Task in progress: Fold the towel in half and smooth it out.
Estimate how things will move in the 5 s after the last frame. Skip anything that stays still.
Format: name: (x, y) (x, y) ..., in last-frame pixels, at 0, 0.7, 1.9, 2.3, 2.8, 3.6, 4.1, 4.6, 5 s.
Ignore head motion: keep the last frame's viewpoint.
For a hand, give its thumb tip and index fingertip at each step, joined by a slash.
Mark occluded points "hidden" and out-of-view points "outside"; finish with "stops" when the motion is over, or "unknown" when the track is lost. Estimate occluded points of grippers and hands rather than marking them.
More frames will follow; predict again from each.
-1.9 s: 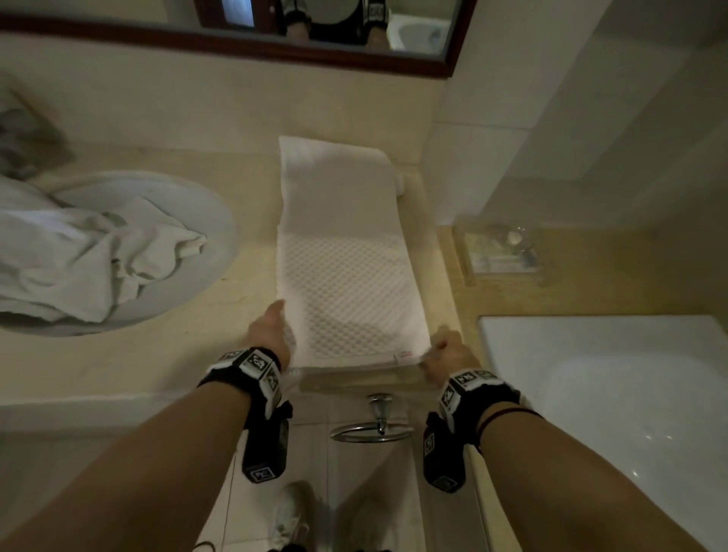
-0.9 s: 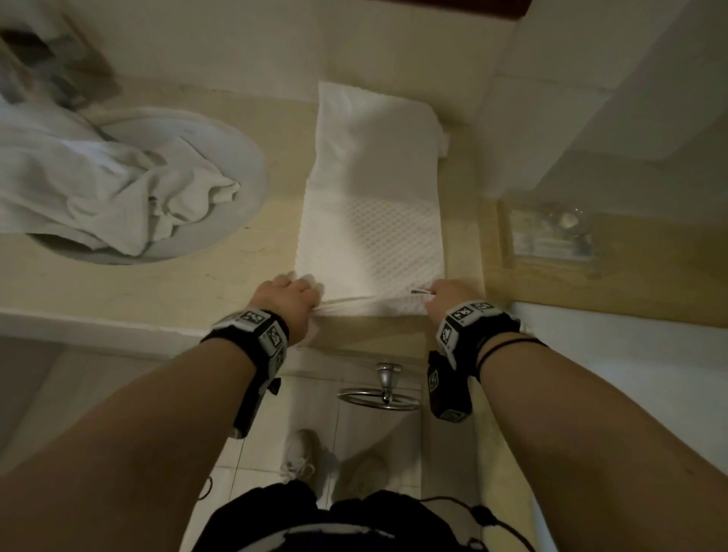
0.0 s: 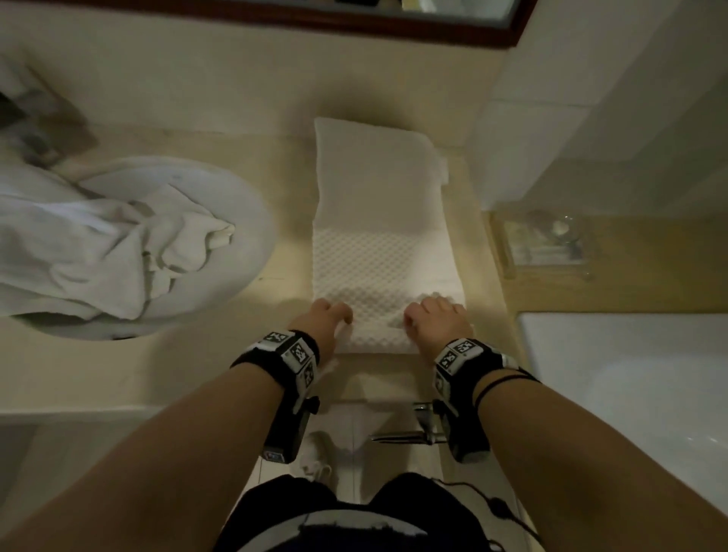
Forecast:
white textured towel: (382, 239) (388, 228) (388, 216) (382, 219) (388, 221) (392, 229) (390, 239) (390, 236) (391, 242)
left hand: (332, 337)/(347, 321) (369, 328)/(357, 310) (359, 279)/(364, 267) (360, 292)/(365, 267) (374, 293)/(375, 266) (372, 296)/(386, 255) (375, 286)/(382, 263) (368, 282)/(376, 243) (371, 277)/(370, 258)
right hand: (407, 323)/(405, 316) (414, 316)/(403, 309) (397, 309)/(394, 281) (401, 277)/(392, 277) (402, 269)/(400, 265) (397, 280)/(402, 272) (412, 290)/(400, 264) (402, 270)/(393, 240) (405, 287)/(393, 250)

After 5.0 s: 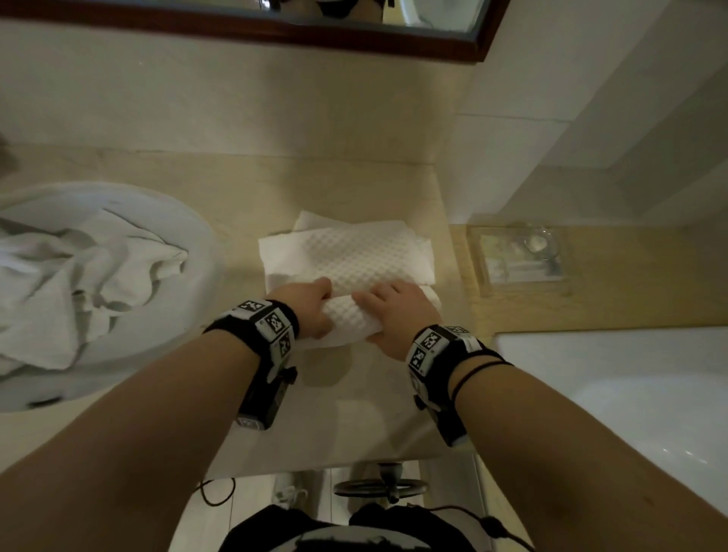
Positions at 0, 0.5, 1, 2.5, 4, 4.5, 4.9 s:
white textured towel: (348, 282) (346, 279) (343, 270) (338, 237) (357, 400) (344, 266) outside
left hand: (325, 324)/(326, 300) (325, 313)/(337, 268) (319, 304)/(326, 262) (303, 234)/(322, 193) (312, 407)/(331, 349) (299, 240)/(306, 178) outside
right hand: (364, 334)/(351, 290) (353, 308)/(346, 281) (363, 310)/(331, 273) (365, 242)/(361, 215) (388, 413)/(384, 353) (375, 239)/(376, 187) outside

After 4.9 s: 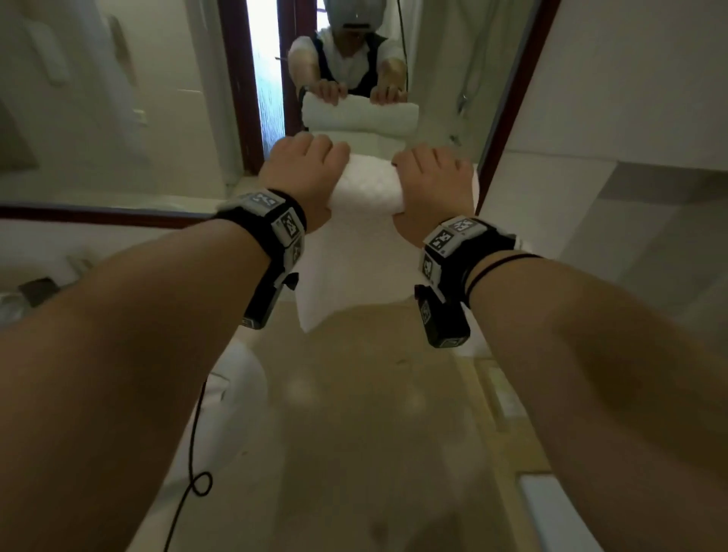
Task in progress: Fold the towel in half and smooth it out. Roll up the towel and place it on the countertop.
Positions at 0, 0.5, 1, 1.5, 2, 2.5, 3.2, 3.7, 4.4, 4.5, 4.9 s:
white textured towel: (366, 216) (366, 431) (372, 455) (365, 420) (361, 402) (365, 386) (351, 395) (351, 383) (344, 372) (344, 379) (336, 404)
left hand: (313, 209)/(329, 160) (328, 530)/(336, 470) (349, 543)/(350, 472) (359, 479)/(347, 436) (361, 419)/(356, 393) (355, 419)/(352, 387) (343, 435)/(342, 368) (351, 403)/(338, 361) (325, 386)/(331, 343) (325, 394)/(329, 362) (325, 414)/(321, 372)
right hand: (405, 220)/(402, 183) (392, 493)/(390, 466) outside/(393, 504) (392, 475)/(385, 437) (375, 445)/(367, 407) (376, 398)/(371, 371) (373, 411)/(359, 380) (367, 389)/(356, 361) (352, 366)/(352, 353) (352, 368)/(354, 362) (361, 413)/(340, 369)

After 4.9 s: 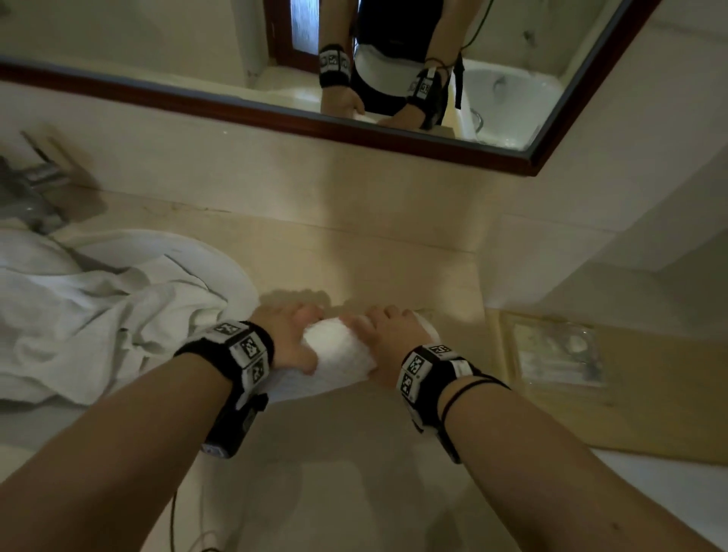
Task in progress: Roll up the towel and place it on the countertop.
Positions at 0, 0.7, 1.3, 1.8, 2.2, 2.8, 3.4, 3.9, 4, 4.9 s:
white textured towel: (337, 354) (229, 420) hidden hidden hidden outside outside outside outside outside
left hand: (321, 368)/(324, 313) (260, 393)/(298, 324) outside outside outside outside outside outside outside outside
right hand: (365, 368)/(347, 314) (317, 402)/(320, 341) (12, 490)/(11, 376) outside outside outside outside outside outside outside

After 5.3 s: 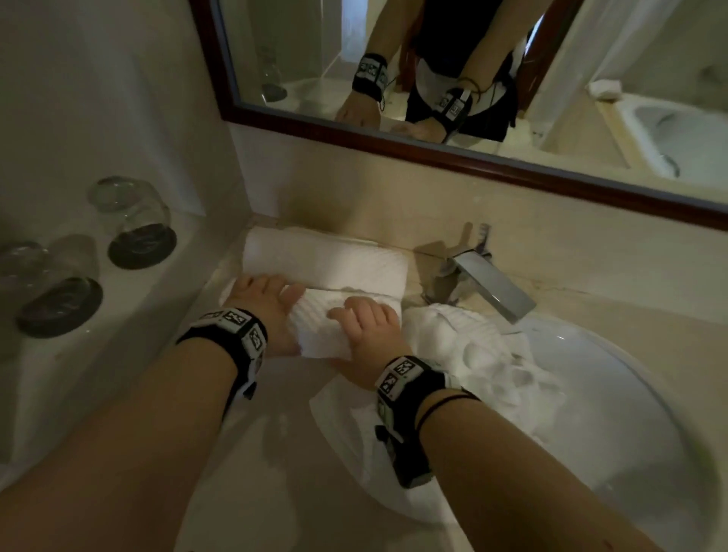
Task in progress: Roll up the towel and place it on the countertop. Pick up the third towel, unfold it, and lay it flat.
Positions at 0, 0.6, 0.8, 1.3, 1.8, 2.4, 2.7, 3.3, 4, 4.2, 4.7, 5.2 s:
white textured towel: (316, 323) (284, 317) (282, 322) (304, 296) stops
white textured towel: (455, 366) (485, 415) (519, 418) (711, 534) outside outside hidden hidden outside outside outside outside
left hand: (308, 344)/(306, 281) (343, 351)/(369, 314) (349, 355)/(367, 318) (514, 393)/(516, 317) outside outside unknown
right hand: (328, 362)/(334, 315) (428, 392)/(437, 367) (488, 386)/(499, 359) (595, 381)/(589, 353) outside outside outside outside outside outside outside outside

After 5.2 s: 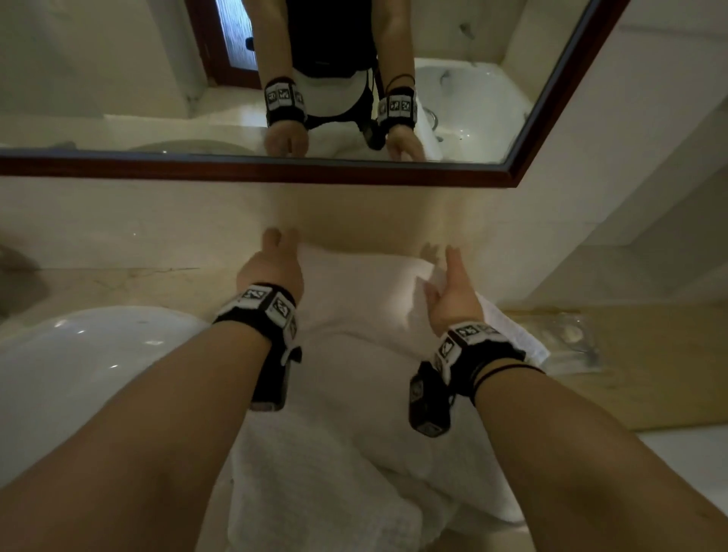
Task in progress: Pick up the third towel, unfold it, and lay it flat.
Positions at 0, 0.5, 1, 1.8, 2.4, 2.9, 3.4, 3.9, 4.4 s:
white textured towel: (358, 393) (382, 415) (394, 415) (377, 418) (363, 470) (355, 490) (362, 494) (374, 506) outside
left hand: (282, 271)/(290, 234) (394, 382)/(399, 350) (375, 434)/(396, 398) (355, 424)/(345, 405) outside/(282, 551) (257, 551)/(253, 522) outside/(252, 534) (266, 547)/(243, 528) (220, 534)/(221, 474)
right hand: (429, 279)/(445, 248) (467, 395)/(486, 372) (473, 403)/(482, 382) (443, 441)/(438, 415) outside outside outside/(373, 540) outside outside

